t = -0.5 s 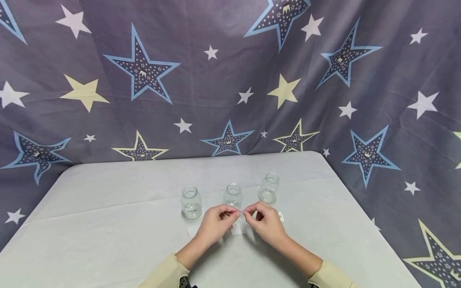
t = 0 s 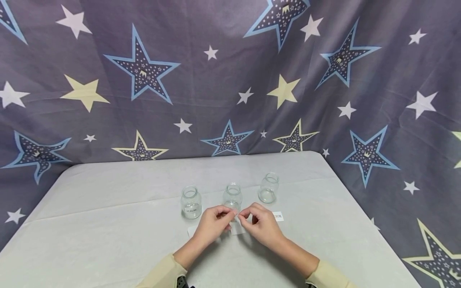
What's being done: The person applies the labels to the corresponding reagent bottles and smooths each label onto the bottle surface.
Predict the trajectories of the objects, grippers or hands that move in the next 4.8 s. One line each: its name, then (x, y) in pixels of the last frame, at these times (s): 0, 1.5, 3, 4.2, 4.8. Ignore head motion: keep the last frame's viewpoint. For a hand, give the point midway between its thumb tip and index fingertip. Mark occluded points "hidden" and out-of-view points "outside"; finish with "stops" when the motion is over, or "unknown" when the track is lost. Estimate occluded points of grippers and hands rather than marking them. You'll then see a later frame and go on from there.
white printed label: (237, 217) (236, 212) (235, 211) (234, 209) (233, 207)
right hand: (236, 217) (233, 219) (237, 211) (236, 208) (235, 207)

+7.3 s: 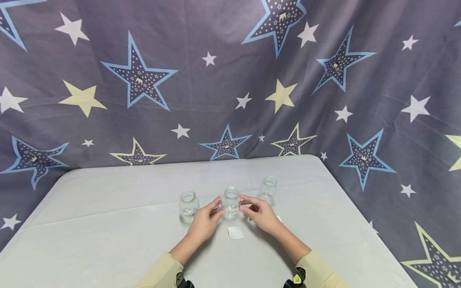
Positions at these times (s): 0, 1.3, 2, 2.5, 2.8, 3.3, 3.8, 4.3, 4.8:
left hand: (218, 203) (220, 201) (221, 213) (229, 220) (238, 223) (252, 226) (261, 223) stops
right hand: (236, 202) (235, 202) (246, 203) (249, 206) (253, 207) (263, 211) (270, 216) (270, 219) (270, 220)

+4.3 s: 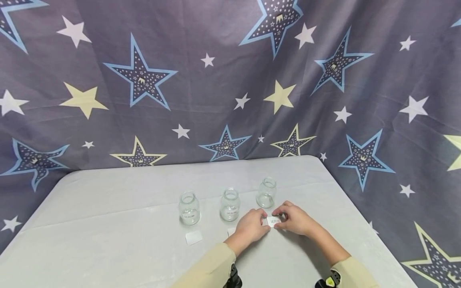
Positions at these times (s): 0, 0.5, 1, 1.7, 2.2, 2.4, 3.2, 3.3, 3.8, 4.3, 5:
white printed label: (274, 221) (274, 221) (276, 221) (273, 217) (269, 219) (269, 220) (270, 217) (270, 216) (271, 215) (272, 213) (275, 210)
right hand: (269, 220) (269, 221) (271, 217) (270, 214) (266, 220) (265, 220) (268, 215) (268, 215) (271, 212) (273, 210) (276, 208)

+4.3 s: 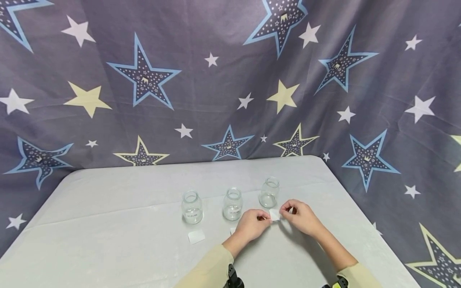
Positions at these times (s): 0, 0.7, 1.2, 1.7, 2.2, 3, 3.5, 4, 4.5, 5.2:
white printed label: (276, 214) (278, 210) (280, 209) (284, 206) (286, 203) (282, 205) (279, 206) (277, 206) (275, 207) (272, 210)
left hand: (266, 220) (264, 219) (264, 219) (265, 219) (264, 222) (257, 226) (259, 227) (263, 217) (266, 206) (266, 202)
right hand: (276, 211) (279, 208) (282, 206) (287, 204) (289, 201) (284, 202) (281, 203) (279, 204) (275, 204) (271, 206)

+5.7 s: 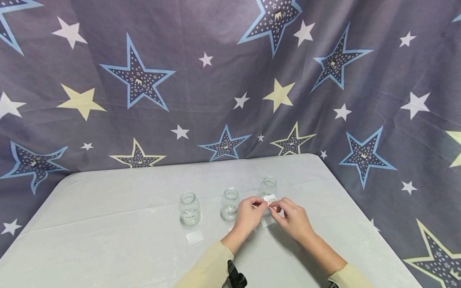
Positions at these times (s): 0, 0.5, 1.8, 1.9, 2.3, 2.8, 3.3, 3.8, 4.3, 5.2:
right hand: (267, 208) (271, 205) (274, 201) (274, 201) (272, 199) (272, 199) (272, 199) (272, 198) (273, 199) (271, 193)

